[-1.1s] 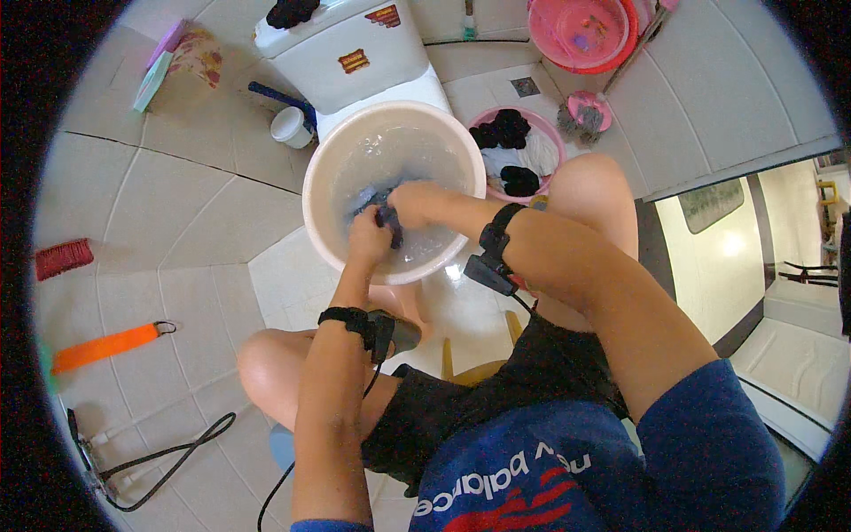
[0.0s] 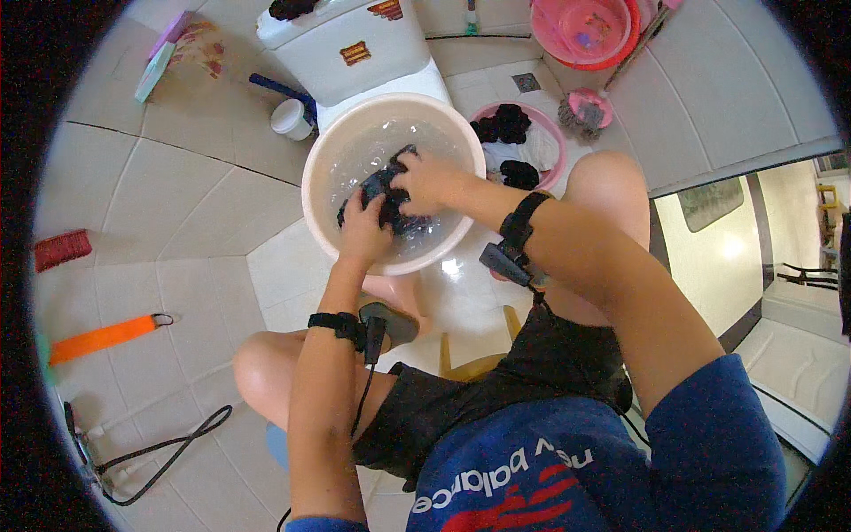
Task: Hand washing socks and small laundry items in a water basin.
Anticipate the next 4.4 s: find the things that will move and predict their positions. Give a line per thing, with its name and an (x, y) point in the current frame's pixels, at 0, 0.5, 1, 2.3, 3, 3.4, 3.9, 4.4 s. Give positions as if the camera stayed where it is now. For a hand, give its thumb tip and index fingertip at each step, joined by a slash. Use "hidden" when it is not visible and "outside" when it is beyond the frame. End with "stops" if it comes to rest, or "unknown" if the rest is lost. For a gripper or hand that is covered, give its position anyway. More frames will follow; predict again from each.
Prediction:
black and blue-grey sock: (383, 193) (371, 204) (385, 194) (394, 186) (363, 162) (350, 140) (377, 111) (368, 97)
left hand: (383, 227)/(378, 193) (345, 191)/(373, 192) (362, 186)/(362, 183) (373, 223)/(363, 204) (343, 156)/(359, 150) (324, 125)/(343, 124) (351, 89)/(371, 96) (338, 77)/(349, 78)
right hand: (410, 204)/(402, 183) (360, 183)/(362, 185) (409, 185)/(409, 168) (412, 204)/(397, 189) (366, 140)/(363, 119) (356, 131)/(345, 128) (370, 100)/(361, 91) (368, 81)/(353, 91)

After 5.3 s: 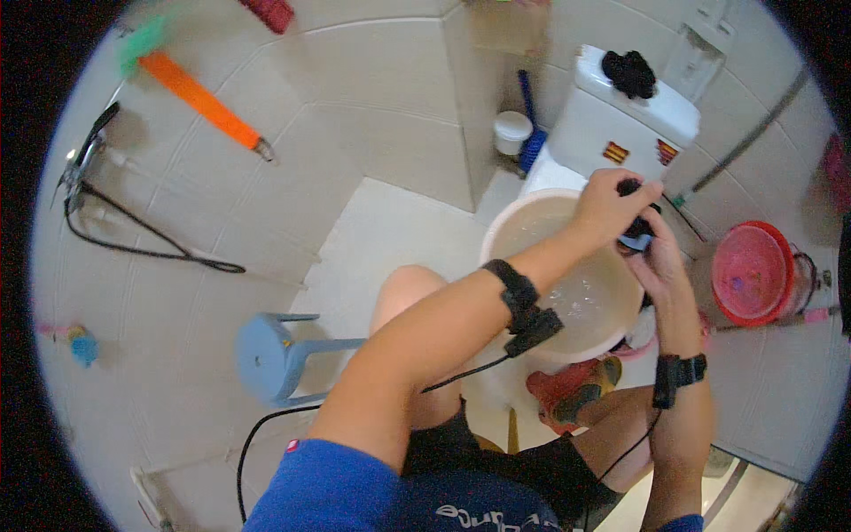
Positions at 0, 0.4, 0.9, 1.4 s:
black and blue-grey sock: (638, 223) (623, 233) (616, 235) (576, 241)
left hand: (649, 190)/(629, 190) (642, 215)/(630, 215) (643, 209)/(648, 213) (598, 193)/(604, 205)
right hand: (644, 201)/(627, 202) (661, 198)/(608, 206) (593, 248)/(588, 227) (549, 256)/(555, 237)

